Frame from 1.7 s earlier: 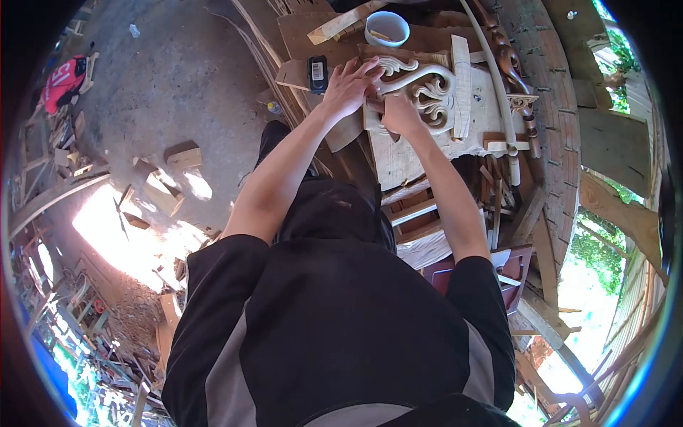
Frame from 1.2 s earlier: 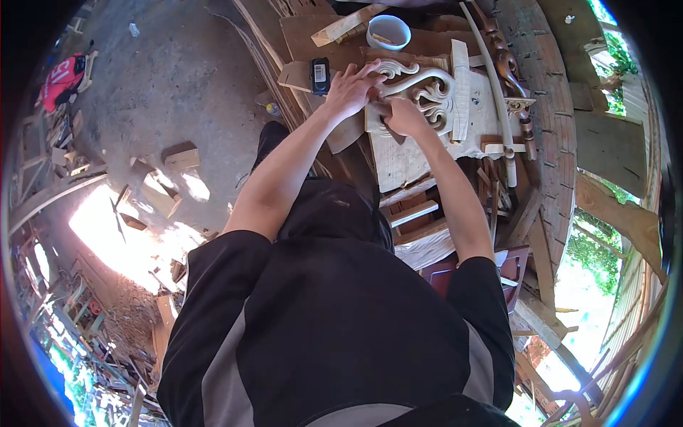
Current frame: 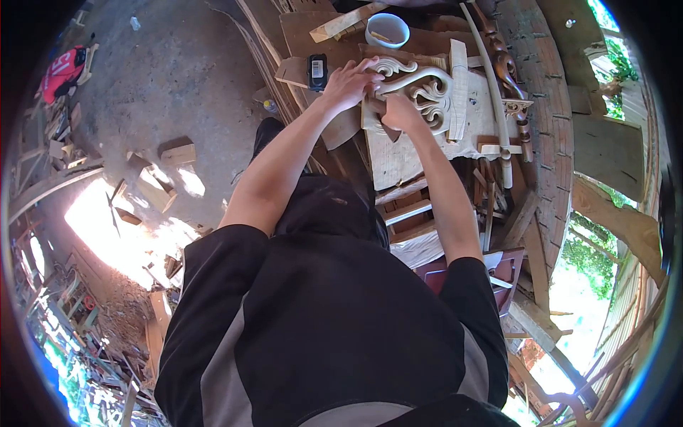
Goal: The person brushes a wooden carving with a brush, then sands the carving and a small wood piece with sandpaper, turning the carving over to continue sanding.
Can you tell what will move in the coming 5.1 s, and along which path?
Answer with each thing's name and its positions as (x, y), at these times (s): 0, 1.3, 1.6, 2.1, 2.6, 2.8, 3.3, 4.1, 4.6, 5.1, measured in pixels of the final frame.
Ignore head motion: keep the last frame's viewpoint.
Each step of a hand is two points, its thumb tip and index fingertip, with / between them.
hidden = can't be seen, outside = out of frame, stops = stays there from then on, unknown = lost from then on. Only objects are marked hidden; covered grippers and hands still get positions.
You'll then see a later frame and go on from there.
pale wooden scroll carving: (408, 96) (407, 96) (408, 95) (408, 94) (408, 96) (406, 99) (406, 99) (406, 99) (401, 102) (392, 104)
folded brown sandpaper: (383, 114) (375, 98) (375, 101) (379, 105) (428, 137) (425, 152) (421, 154) (444, 160) (430, 184) (431, 184)
left hand: (375, 86)/(382, 78) (377, 86)/(381, 80) (378, 84)/(382, 77) (377, 83)/(383, 77) (380, 88)/(382, 80) (385, 122)/(382, 112) (381, 142)/(382, 124) (377, 120)/(363, 108) (372, 115)/(351, 102) (360, 110)/(341, 96)
right hand: (387, 114)/(388, 108) (385, 111)/(382, 107) (384, 112)/(382, 106) (387, 113)/(385, 108) (423, 135)/(428, 124) (416, 147)/(423, 144) (416, 146)/(424, 146) (441, 152)/(447, 153) (425, 178)/(431, 179) (427, 177)/(432, 178)

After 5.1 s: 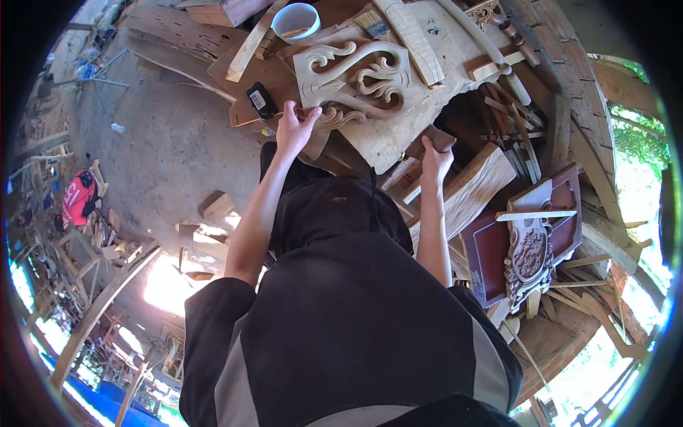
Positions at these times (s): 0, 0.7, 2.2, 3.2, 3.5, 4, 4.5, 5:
folded brown sandpaper: (433, 142) (355, 79) (347, 70) (384, 102) (377, 90) (351, 82) (347, 83) (376, 104)
left hand: (320, 110)/(299, 106) (326, 80)/(296, 91) (327, 79)/(298, 89) (323, 79)/(295, 90) (325, 102)/(311, 119) (322, 79)/(313, 64) (321, 81)/(315, 65) (342, 96)/(338, 97)
right hand: (425, 136)/(433, 135) (350, 77)/(358, 71) (348, 77)/(357, 76) (375, 99)/(385, 99) (367, 87)/(381, 84) (349, 87)/(358, 78) (344, 86)/(353, 79) (370, 98)/(370, 90)

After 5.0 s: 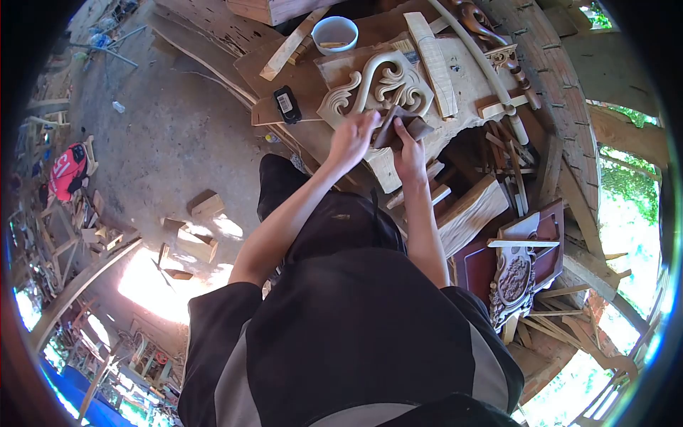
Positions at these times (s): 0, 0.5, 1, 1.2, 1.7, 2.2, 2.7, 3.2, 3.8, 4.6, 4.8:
folded brown sandpaper: (401, 127) (396, 133) (393, 146) (393, 151) (390, 106) (377, 99) (368, 103) (375, 101) (377, 99) (392, 112) (383, 109)
left hand: (372, 115)/(366, 115) (377, 132)/(378, 129) (377, 140)/(373, 140) (380, 148)/(375, 151) (366, 125)/(354, 124) (356, 112)/(348, 88) stops
right hand: (397, 121)/(397, 113) (393, 132)/(394, 125) (396, 135)/(398, 126) (382, 145)/(386, 139) (376, 108)/(393, 101) (372, 104)/(385, 91) (369, 107)/(375, 95) (375, 101)/(384, 93) (375, 103)/(382, 92) (383, 109)/(397, 107) (377, 110)/(391, 103)

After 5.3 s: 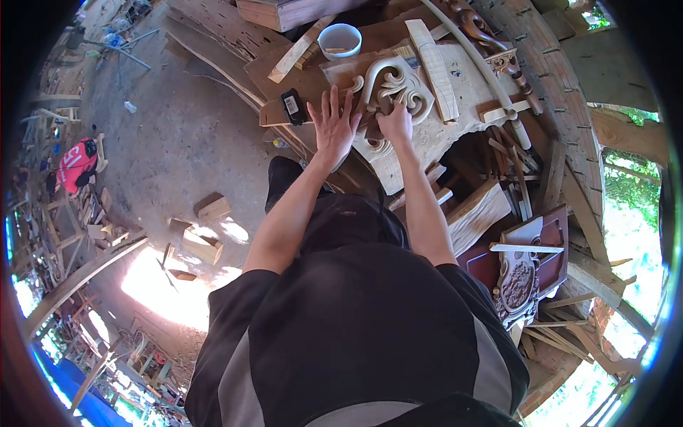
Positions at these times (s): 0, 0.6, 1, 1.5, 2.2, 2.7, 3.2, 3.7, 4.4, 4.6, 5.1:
folded brown sandpaper: (383, 111) (374, 107) (375, 107) (383, 111) (398, 152) (410, 157) (421, 136) (357, 172) (410, 153) (384, 150) (392, 130)
left hand: (359, 115)/(350, 92) (359, 115)/(350, 92) (359, 115)/(350, 92) (359, 114)/(350, 91) (347, 115)/(334, 95) (347, 109)/(331, 96) (347, 119)/(333, 121) stops
right hand: (381, 110)/(391, 104) (376, 110)/(384, 106) (376, 110)/(381, 103) (381, 112)/(390, 105) (388, 144)/(396, 143) (403, 143)/(410, 145) (421, 124)/(422, 125) (350, 170)/(362, 162) (409, 154)/(416, 144) (371, 161)/(376, 135) (386, 138)/(395, 124)

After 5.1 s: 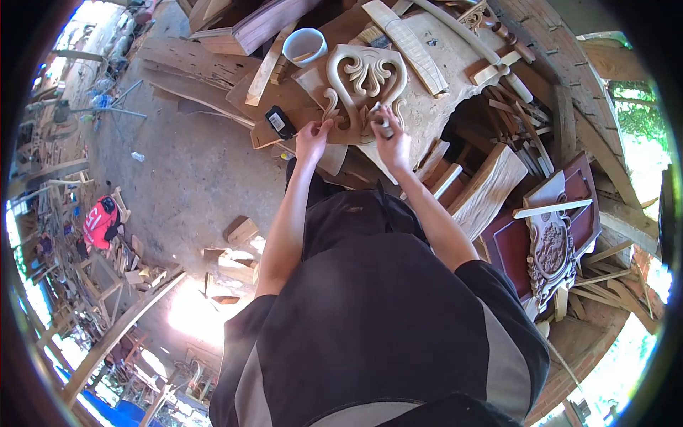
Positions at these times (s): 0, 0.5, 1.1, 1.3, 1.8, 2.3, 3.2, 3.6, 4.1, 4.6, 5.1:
folded brown sandpaper: (380, 120) (392, 119) (386, 120) (383, 122) (373, 122) (399, 84) (384, 105) (402, 97) (399, 116) (365, 139) (385, 107)
left hand: (329, 120)/(322, 129) (378, 125)/(364, 113) (383, 127)/(366, 103) (379, 128)/(370, 107) (359, 120)/(350, 103) (353, 127)/(341, 114) (345, 135)/(323, 121) (343, 132)/(321, 114) (337, 128)/(322, 114) (330, 127)/(320, 112) (329, 129)/(321, 113)
right hand: (376, 129)/(381, 112) (403, 114)/(395, 108) (395, 122)/(390, 111) (392, 124)/(387, 114) (371, 143)/(409, 114) (404, 100)/(392, 79) (397, 124)/(382, 108) (403, 118)/(393, 99) (401, 132)/(391, 119) (374, 151)/(360, 144) (391, 128)/(378, 112)

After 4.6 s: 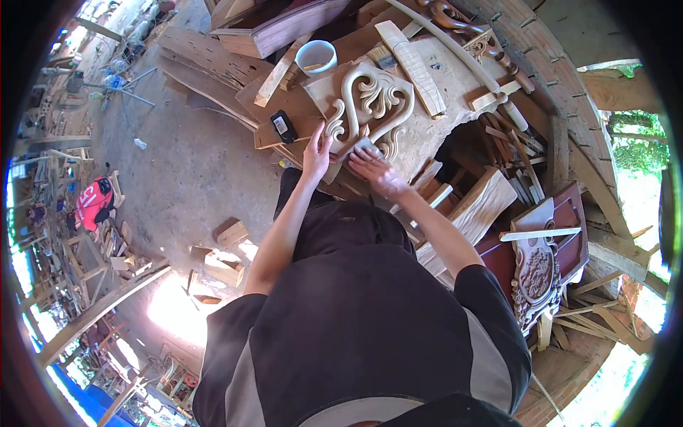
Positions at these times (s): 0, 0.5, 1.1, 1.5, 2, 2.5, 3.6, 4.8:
folded brown sandpaper: (362, 152) (384, 123) (363, 154) (365, 148) (403, 101) (398, 86) (347, 82) (365, 76)
left hand: (330, 137)/(323, 121) (329, 138)/(323, 123) (329, 137)/(323, 122) (329, 136)/(323, 121) (330, 138)/(323, 123) (331, 137)/(324, 123) (335, 141)/(337, 145) (360, 161)/(349, 169)
right hand: (369, 164)/(357, 156) (388, 144)/(378, 127) (373, 160)/(359, 154) (381, 154)/(364, 146) (395, 115)/(394, 98) (393, 100)/(394, 86) (345, 95)/(339, 85) (356, 93)/(353, 80)

